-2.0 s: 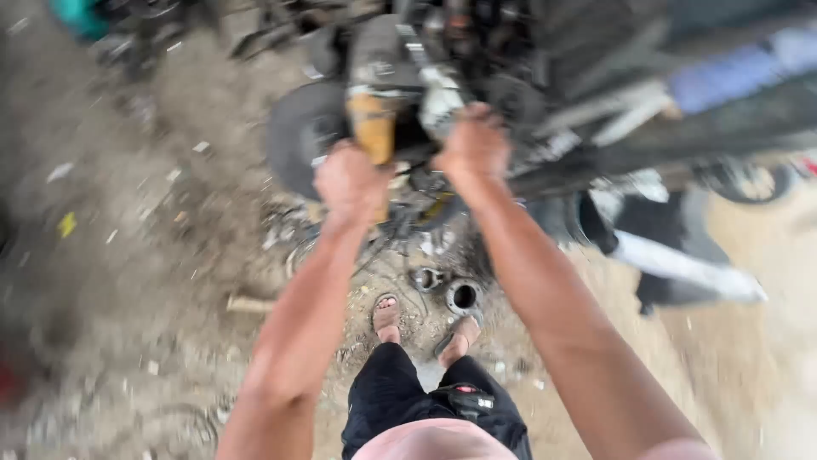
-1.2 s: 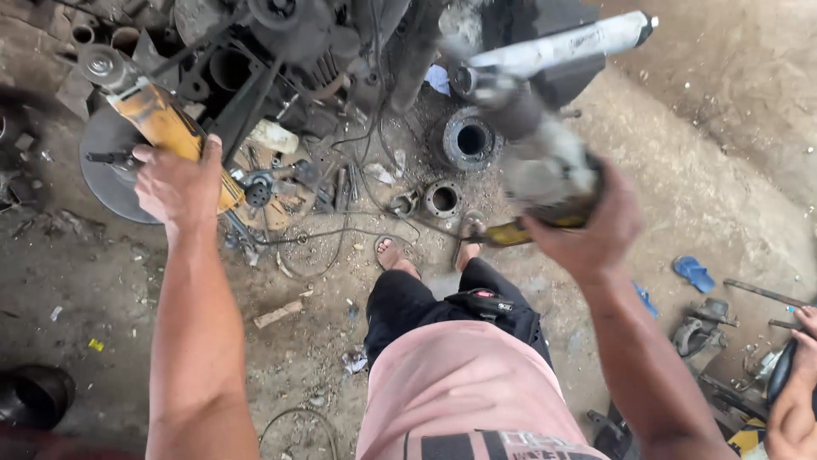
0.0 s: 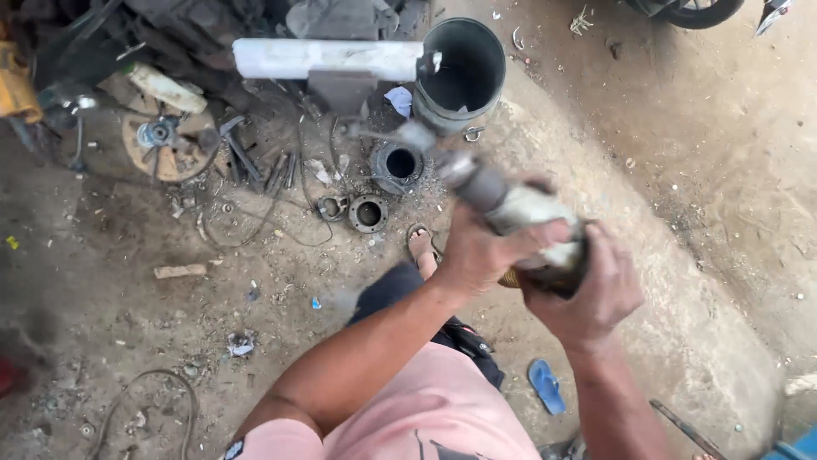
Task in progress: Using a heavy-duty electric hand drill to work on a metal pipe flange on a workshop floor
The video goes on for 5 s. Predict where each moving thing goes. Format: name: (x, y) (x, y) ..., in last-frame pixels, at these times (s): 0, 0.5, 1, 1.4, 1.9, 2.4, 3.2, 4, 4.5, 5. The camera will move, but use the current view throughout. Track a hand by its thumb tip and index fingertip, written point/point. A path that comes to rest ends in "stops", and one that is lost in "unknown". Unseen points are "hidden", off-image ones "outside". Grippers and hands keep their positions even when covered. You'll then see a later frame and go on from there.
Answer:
yellow and silver electric drill: (534, 230) (521, 142) (607, 76) (607, 75) (576, 77) (566, 80) (560, 77) (561, 79) stops
left hand: (567, 229)/(543, 182) (483, 122)/(487, 104) (570, 58)/(563, 47) (577, 36)/(573, 39) (546, 39)/(540, 41) (538, 41)/(532, 42) (534, 39)/(526, 41) (534, 40)/(528, 41) stops
right hand: (514, 258)/(588, 227) (564, 186)/(585, 126) (699, 97)/(610, 75) (661, 124)/(627, 64) (625, 121)/(589, 70) (613, 122)/(578, 75) (609, 119)/(576, 70) (611, 121)/(575, 79) (609, 121)/(575, 83) (612, 126)/(577, 88)

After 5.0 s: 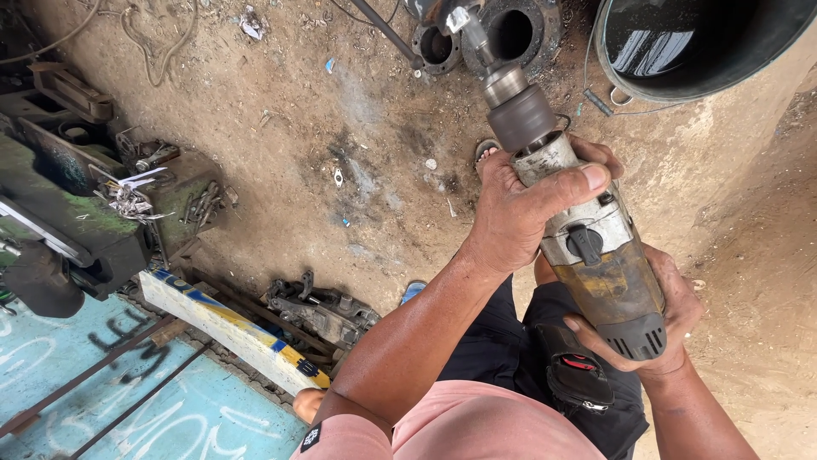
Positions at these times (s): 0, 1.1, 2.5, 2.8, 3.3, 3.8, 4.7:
right hand: (573, 321)/(630, 249) (566, 324)/(611, 256) (573, 315)/(621, 246) (574, 313)/(620, 249) (565, 316)/(614, 280) (565, 316)/(611, 281) (573, 311)/(618, 273)

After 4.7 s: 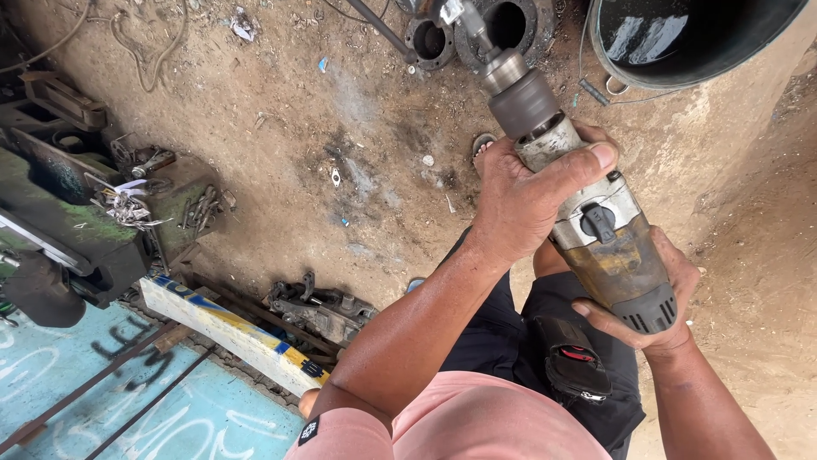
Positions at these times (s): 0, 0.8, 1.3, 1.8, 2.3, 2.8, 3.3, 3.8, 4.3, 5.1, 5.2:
yellow and silver electric drill: (596, 218) (593, 218) (589, 219) (585, 232) (595, 233) (587, 223) (576, 224) (571, 224) (576, 225) (580, 225) (584, 225)
left hand: (605, 153)/(600, 143) (601, 152)/(597, 145) (599, 154)/(591, 150) (595, 177)/(588, 164) (612, 173)/(604, 163) (599, 158)/(590, 153) (588, 160)/(579, 162) (585, 164)/(578, 173) (591, 161)/(591, 164) (594, 161)/(592, 166) (598, 161)/(589, 166)
right hand: (578, 302)/(622, 263) (575, 304)/(617, 212) (571, 306)/(602, 247) (568, 322)/(601, 237) (573, 324)/(616, 266) (567, 307)/(604, 223) (552, 307)/(581, 234) (547, 312)/(566, 244) (550, 310)/(576, 252) (556, 311)/(586, 261) (564, 310)/(593, 266)

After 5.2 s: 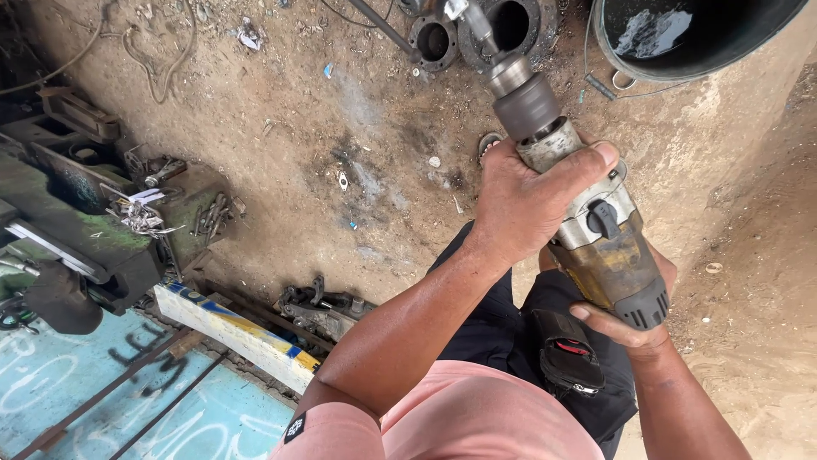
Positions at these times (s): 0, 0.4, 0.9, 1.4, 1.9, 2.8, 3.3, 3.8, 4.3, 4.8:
yellow and silver electric drill: (595, 217) (593, 216) (602, 223) (617, 220) (607, 223) (603, 225) (610, 227) (608, 223) (609, 257) (616, 240)
left hand: (608, 151)/(599, 157) (604, 150)/(595, 154) (613, 154)/(610, 148) (621, 145)/(618, 144) (612, 152)/(607, 160) (604, 153)/(600, 164) (614, 150)/(614, 151) (614, 149)/(605, 158) (618, 199)/(612, 196) (625, 165)/(608, 179)
right hand: (576, 305)/(605, 260) (572, 308)/(599, 269) (581, 314)/(635, 283) (594, 318)/(637, 273) (585, 323)/(610, 277) (583, 324)/(613, 267) (591, 316)/(640, 247) (587, 323)/(594, 271) (589, 347)/(618, 296) (588, 329)/(610, 285)

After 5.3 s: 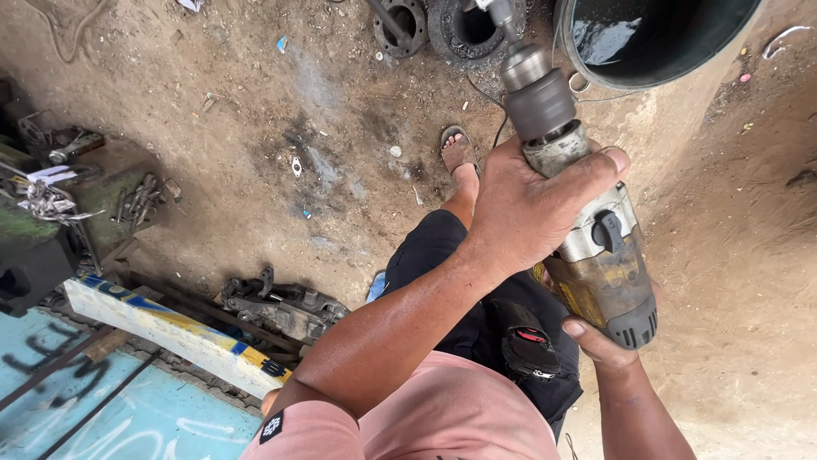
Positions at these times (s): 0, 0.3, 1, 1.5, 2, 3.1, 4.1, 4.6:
yellow and silver electric drill: (595, 229) (597, 230) (592, 230) (594, 230) (593, 230) (577, 226) (587, 227) (593, 230)
left hand: (615, 155)/(596, 164) (619, 158)/(599, 169) (616, 158)/(588, 170) (620, 157)/(597, 143) (616, 159)/(581, 170) (610, 154)/(600, 172) (643, 157)/(616, 161) (619, 155)/(619, 161)
right hand: (567, 317)/(587, 264) (567, 317)/(583, 266) (566, 321)/(557, 267) (568, 327)/(559, 285) (566, 328)/(554, 291) (559, 325)/(587, 270) (555, 322)/(581, 272) (572, 325)/(608, 286)

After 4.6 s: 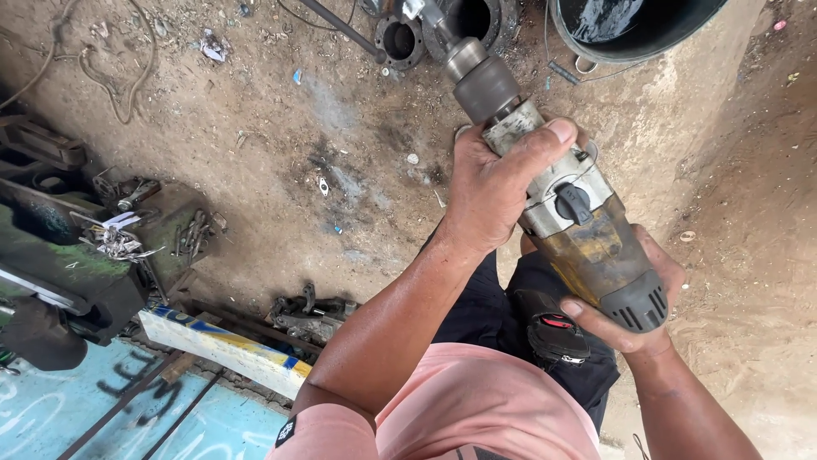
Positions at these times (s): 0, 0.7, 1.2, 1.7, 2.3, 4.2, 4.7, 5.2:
yellow and silver electric drill: (568, 204) (581, 210) (516, 242) (467, 245) (515, 216) (513, 96) stops
left hand: (567, 129)/(573, 135) (573, 146)/(560, 156) (490, 186)/(492, 177) (436, 205)/(454, 184) (498, 184)/(503, 185) (493, 75)/(495, 79) (499, 78)/(500, 82) (501, 78)/(501, 82)
right hand: (569, 301)/(602, 259) (589, 318)/(611, 223) (545, 354)/(551, 252) (519, 362)/(538, 264) (539, 282)/(548, 203) unknown

